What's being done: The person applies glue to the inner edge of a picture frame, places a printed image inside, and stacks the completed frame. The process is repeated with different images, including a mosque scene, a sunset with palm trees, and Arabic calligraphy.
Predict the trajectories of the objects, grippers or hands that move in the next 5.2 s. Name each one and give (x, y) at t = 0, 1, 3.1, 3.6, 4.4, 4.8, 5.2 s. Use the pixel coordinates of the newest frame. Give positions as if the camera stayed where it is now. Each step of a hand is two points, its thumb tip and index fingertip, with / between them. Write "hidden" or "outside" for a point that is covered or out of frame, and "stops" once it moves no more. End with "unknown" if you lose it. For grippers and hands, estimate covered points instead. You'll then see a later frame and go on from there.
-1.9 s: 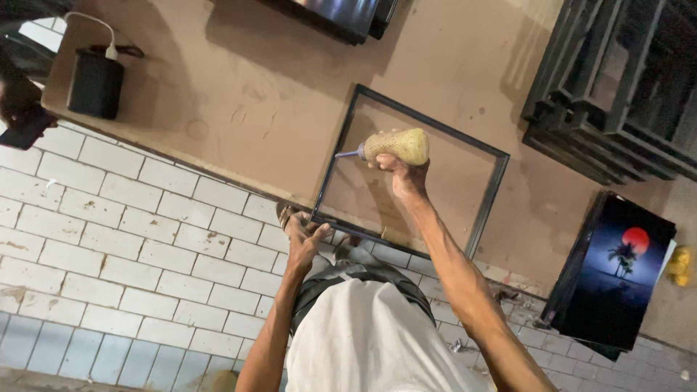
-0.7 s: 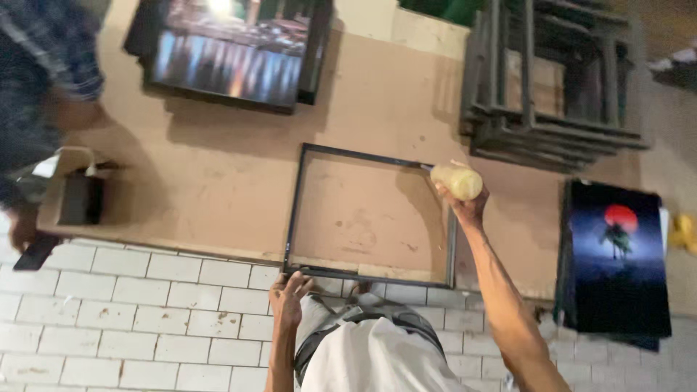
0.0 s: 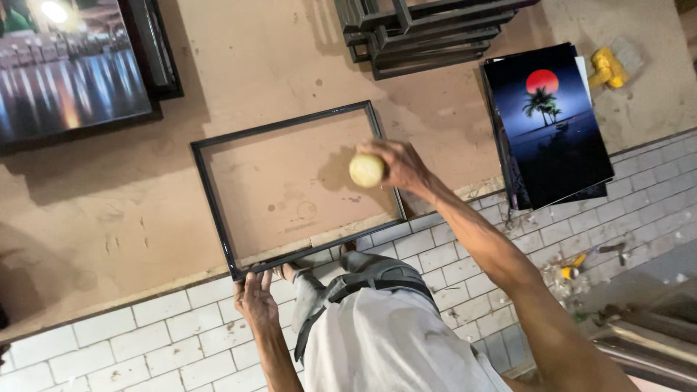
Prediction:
yellow glue squeeze bottle: (368, 169) (307, 211) (436, 141) stops
sunset palm tree print: (549, 125) (549, 125) (549, 125) (533, 130) (524, 143) (546, 144) (566, 148)
left hand: (249, 272)/(243, 264) (249, 277)/(249, 269) (393, 246)/(400, 234) (490, 226)/(510, 214) (481, 230)/(495, 224) (517, 231)/(529, 219) (557, 237)/(562, 224)
right hand: (361, 181)/(359, 150) (312, 237)/(303, 210) (545, 175)/(546, 167) (597, 186)/(601, 177) (578, 211)/(586, 199) (607, 202)/(612, 198) (573, 205)/(574, 199)

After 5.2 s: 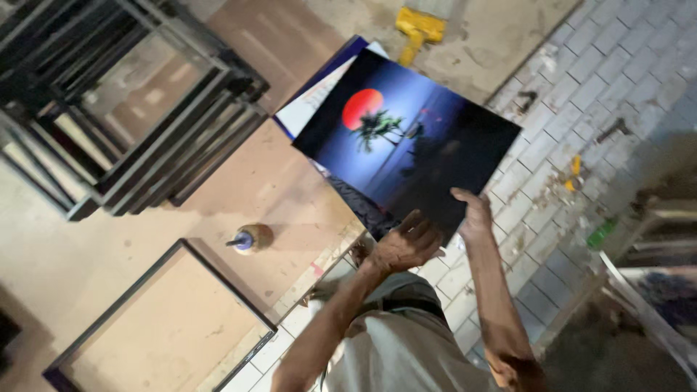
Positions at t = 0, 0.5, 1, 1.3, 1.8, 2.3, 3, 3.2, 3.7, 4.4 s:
black rectangular picture frame: (163, 335) (163, 335) (163, 335) (163, 335) (184, 334) (186, 329) (169, 335) (160, 342) (193, 322) outside
sunset palm tree print: (405, 147) (334, 141) outside (164, 369) (165, 347) (171, 341) (158, 346) (149, 352) (185, 330) outside
left hand: (438, 251)/(435, 235) (116, 321)/(61, 302) outside outside outside outside (218, 384)/(169, 365) (170, 378)/(111, 382) (128, 383)/(114, 383) outside
right hand: (456, 191)/(456, 182) (468, 196)/(478, 159) (238, 329)/(231, 293) (244, 299)/(238, 268) (235, 296)/(228, 265) (248, 282)/(238, 245) (135, 323)/(92, 298) (158, 315)/(125, 280) (241, 276)/(255, 251) outside

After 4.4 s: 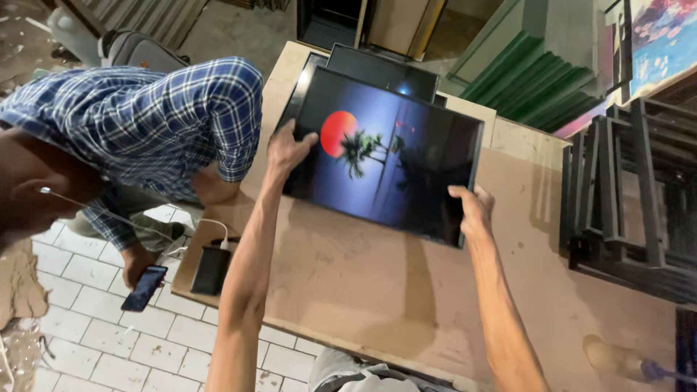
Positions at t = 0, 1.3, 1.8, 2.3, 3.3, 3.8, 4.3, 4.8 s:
black rectangular picture frame: (381, 156) (365, 115) (365, 116) stops
sunset palm tree print: (381, 156) (365, 114) (365, 116) stops
left hand: (327, 124)/(294, 102) (285, 102)/(279, 126) (275, 155)/(278, 159) (289, 146)/(294, 163) (281, 124)/(281, 127) (257, 153)/(274, 160) (279, 158)/(294, 157) (293, 152)/(293, 147)
right hand: (448, 184)/(455, 181) (426, 179)/(429, 174) (408, 209)/(406, 211) (402, 197)/(399, 205) (426, 180)/(430, 172) (419, 217)/(417, 213) (408, 212)/(403, 201) (404, 197)/(412, 199)

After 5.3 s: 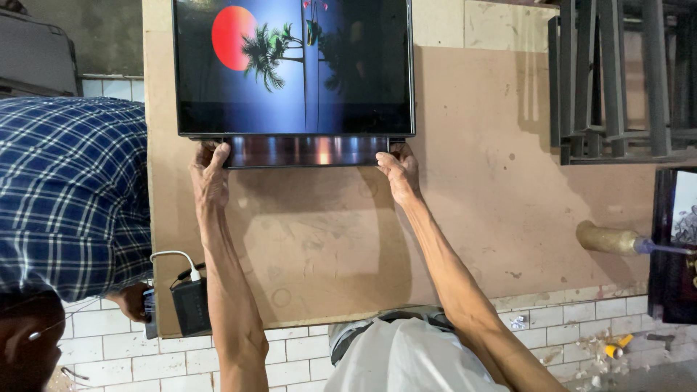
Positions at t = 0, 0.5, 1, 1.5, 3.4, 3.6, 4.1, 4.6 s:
yellow glue squeeze bottle: (611, 240) (611, 240) (611, 240) (611, 240) (611, 240) (611, 240) (615, 244) (657, 281)
left hand: (227, 134)/(221, 134) (229, 137)/(221, 137) (232, 136)/(223, 131) (220, 146)/(213, 137) (164, 156)/(168, 137) (267, 146)/(267, 134) (629, 158)/(655, 137) (670, 122)/(687, 97)
right hand: (374, 149)/(384, 140) (373, 149)/(384, 140) (374, 149)/(385, 139) (391, 151)/(401, 136) (447, 157)/(439, 151) (523, 223)/(505, 216) (620, 247)/(583, 225) (658, 280)/(642, 257)

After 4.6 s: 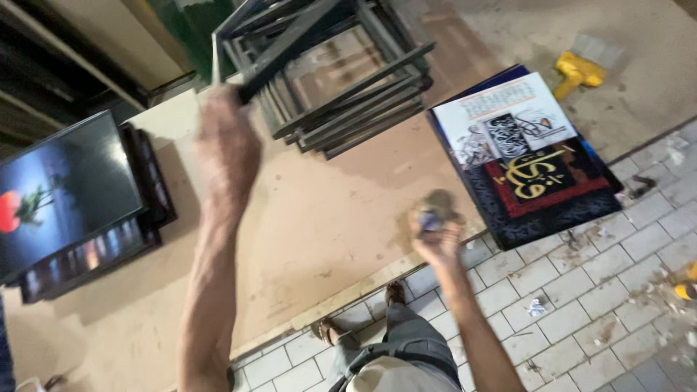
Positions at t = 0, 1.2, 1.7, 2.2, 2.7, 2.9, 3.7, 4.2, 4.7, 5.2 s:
yellow glue squeeze bottle: (431, 219) (264, 278) (260, 288) (260, 283) (230, 232) (217, 219) (321, 188) (337, 209) (380, 304) (395, 314)
black rectangular picture frame: (289, 27) (282, 258) (283, 257) (283, 257) (285, 259) (285, 259) (289, 257) stops
left hand: (236, 118)/(226, 99) (268, 335)/(250, 337) (276, 327)/(258, 331) (280, 330)/(264, 333) (282, 333)/(266, 333) (284, 332)/(267, 334) (269, 341)/(254, 345) (269, 345)/(252, 352) stops
right hand: (454, 215)/(428, 201) (278, 288)/(266, 261) (271, 298)/(262, 273) (269, 297)/(261, 268) (235, 243)/(231, 220) (221, 229)/(218, 204) (320, 200)/(322, 173) (342, 215)/(334, 192) (387, 316)/(369, 288) (402, 325)/(382, 293)

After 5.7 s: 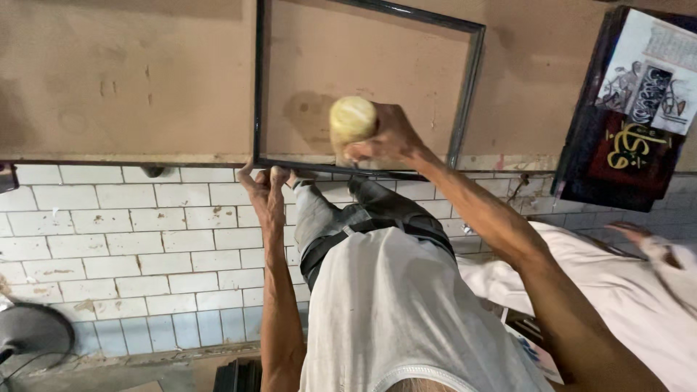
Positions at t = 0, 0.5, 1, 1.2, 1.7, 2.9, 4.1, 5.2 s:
yellow glue squeeze bottle: (353, 124) (293, 117) (467, 160) (494, 142) (542, 75) (535, 78) stops
black rectangular picture frame: (362, 87) (369, 90) (356, 100) (354, 100) (348, 94) (403, 101) stops
Arabic calligraphy print: (637, 112) (637, 112) (637, 112) (637, 112) (637, 112) (623, 122) (626, 128) (633, 131)
left hand: (275, 170)/(255, 161) (256, 181)/(259, 163) (274, 175)/(246, 163) (269, 174)/(242, 165) (261, 173)/(233, 168) (514, 192)/(530, 188) (539, 195)/(563, 193) (568, 211)/(602, 197)
right hand: (351, 152)/(347, 120) (289, 143)/(287, 121) (449, 176)/(454, 157) (484, 147)/(481, 141) (556, 65)/(534, 50) (606, 210)/(630, 203) (605, 215)/(619, 206) (614, 216)/(621, 206)

